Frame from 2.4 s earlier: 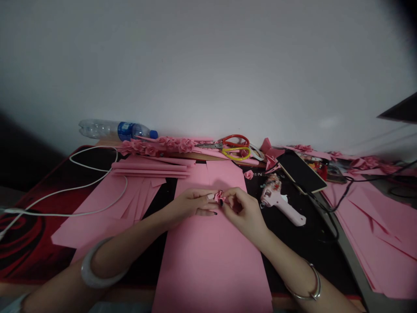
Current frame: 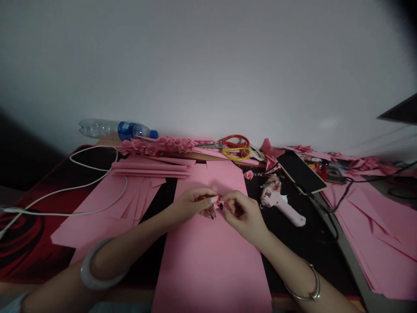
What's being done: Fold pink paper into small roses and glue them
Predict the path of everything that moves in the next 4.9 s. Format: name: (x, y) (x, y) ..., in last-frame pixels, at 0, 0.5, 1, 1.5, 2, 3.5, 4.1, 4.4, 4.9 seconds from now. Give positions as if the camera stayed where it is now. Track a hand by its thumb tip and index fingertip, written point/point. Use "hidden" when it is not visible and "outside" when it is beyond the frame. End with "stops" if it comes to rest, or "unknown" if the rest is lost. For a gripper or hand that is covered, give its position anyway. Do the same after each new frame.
small pink paper rose: (218, 203) (218, 202) (220, 197) (246, 181) (251, 183) hidden (255, 184) stops
small pink paper square: (223, 175) (223, 175) (223, 175) (223, 175) (223, 175) (223, 175) (226, 171) (226, 171) (216, 169)
left hand: (217, 199)/(221, 201) (217, 199)/(221, 200) (217, 196)/(220, 197) (209, 187)/(213, 186) (200, 182)/(204, 180) (201, 183)/(204, 180) (202, 183)/(203, 182) (202, 182)/(204, 182) (200, 175)/(198, 164)
right hand: (226, 207)/(223, 204) (226, 207)/(223, 205) (230, 202)/(226, 199) (251, 184)/(249, 181) (256, 183)/(253, 180) (237, 187)/(226, 176) (227, 185)/(221, 177) (229, 188)/(222, 177) (234, 180)/(232, 191)

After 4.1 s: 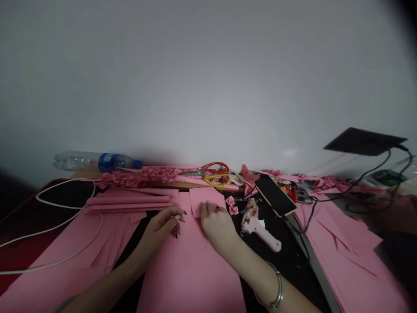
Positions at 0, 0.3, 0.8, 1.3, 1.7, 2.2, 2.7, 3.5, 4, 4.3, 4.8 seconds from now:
small pink paper square: (205, 202) (205, 201) (193, 205) (187, 206) (181, 211) (185, 218) (188, 219) (183, 240) (186, 228) (195, 229) (193, 236)
left hand: (181, 216)/(183, 214) (181, 216)/(183, 215) (179, 208)/(178, 195) (184, 210)/(189, 204) (181, 205)/(190, 200) (185, 211)/(192, 203) (189, 216)/(192, 208) (186, 216)/(185, 215) (179, 207)/(172, 217) (183, 217)/(179, 225) (185, 218)/(171, 229)
right hand: (208, 214)/(202, 205) (210, 216)/(203, 205) (212, 210)/(211, 221) (204, 221)/(198, 202) (192, 234)/(185, 209) (196, 220)/(198, 205) (198, 216)/(200, 213) (194, 230)/(201, 236) (203, 211)/(209, 220) (210, 207)/(214, 219) (216, 206)/(212, 221)

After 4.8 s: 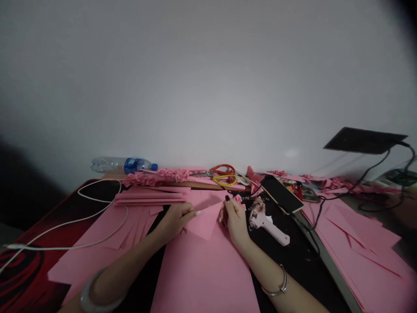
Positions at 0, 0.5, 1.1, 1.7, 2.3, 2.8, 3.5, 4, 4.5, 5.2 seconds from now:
small pink paper square: (206, 220) (201, 211) (203, 209) (204, 214) (203, 212) (201, 213) (203, 211) (211, 204) (211, 205) (207, 206)
left hand: (198, 210)/(186, 218) (194, 203)/(188, 214) (200, 208)/(206, 200) (201, 207)/(205, 210) (201, 207)/(207, 206) unknown
right hand: (225, 198)/(222, 212) (212, 208)/(213, 215) (211, 206)/(217, 215) (210, 208)/(208, 208) (221, 218)/(203, 198) (211, 218)/(197, 202) (220, 223)/(205, 197) (215, 206)/(211, 201) (214, 205)/(212, 208) (216, 216)/(204, 196)

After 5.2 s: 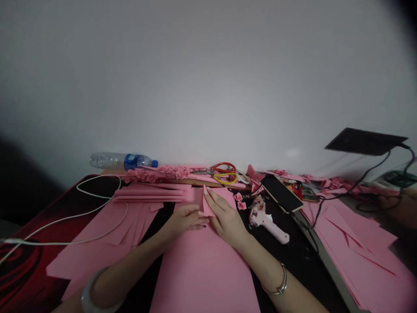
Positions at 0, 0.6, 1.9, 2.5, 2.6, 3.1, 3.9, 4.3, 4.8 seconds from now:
small pink paper square: (208, 203) (206, 203) (205, 206) (205, 208) (204, 208) (204, 208) (204, 209) (212, 212) (213, 218)
left hand: (207, 211)/(200, 216) (207, 213)/(206, 216) (210, 219)/(213, 216) (207, 212)/(211, 210) (207, 213)/(211, 213) (208, 213)/(214, 210) (208, 215)/(208, 221) (206, 217)/(212, 204) (205, 214)/(210, 205)
right hand: (217, 214)/(205, 194) (217, 212)/(210, 188) (214, 217)/(203, 193) (209, 220)/(205, 192) (208, 221)/(205, 192) unknown

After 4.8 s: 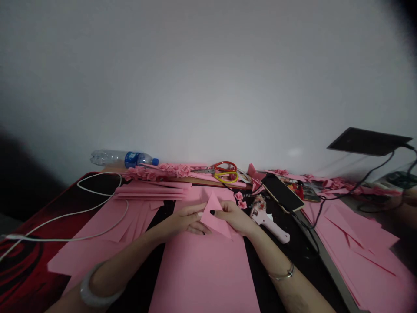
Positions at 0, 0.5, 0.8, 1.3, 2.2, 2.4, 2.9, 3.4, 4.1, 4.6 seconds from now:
small pink paper square: (214, 217) (214, 214) (214, 214) (214, 214) (213, 214) (213, 215) (210, 214) (208, 208) (206, 203) (202, 196)
left hand: (206, 213)/(211, 203) (207, 223)/(213, 213) (206, 220)/(211, 219) (206, 221)/(206, 228) (208, 217)/(207, 227) (207, 218)/(206, 229) (206, 217)/(201, 225) (204, 210)/(202, 219) (202, 205)/(198, 213) (198, 199)/(194, 207)
right hand: (212, 213)/(210, 217) (212, 208)/(207, 209) (211, 209)/(209, 213) (211, 210)/(207, 214) (210, 210)/(210, 215) (209, 212)/(209, 217) (209, 211)/(221, 217) (214, 203)/(216, 215) (213, 201)/(213, 216) (220, 196)/(227, 219)

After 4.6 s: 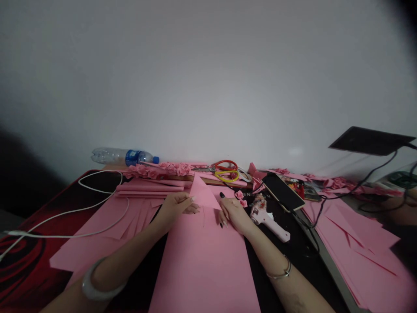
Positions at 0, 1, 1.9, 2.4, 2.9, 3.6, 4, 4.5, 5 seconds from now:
small pink paper square: (203, 195) (211, 220) (211, 231) (212, 231) (208, 205) (207, 204) (206, 199) (212, 193) (209, 195)
left hand: (199, 197)/(195, 205) (206, 220)/(200, 228) (203, 230)/(194, 236) (204, 230)/(193, 234) (205, 214)/(208, 209) (209, 218)/(204, 230) (204, 211)/(197, 222) (200, 201)/(190, 215) (193, 191)/(193, 201)
right hand: (221, 195)/(227, 217) (212, 204)/(220, 221) (216, 201)/(219, 214) (225, 191)/(222, 205) (217, 199)/(221, 204) (209, 206)/(211, 212) (220, 195)/(228, 208) (231, 190)/(236, 203) (229, 190)/(233, 202)

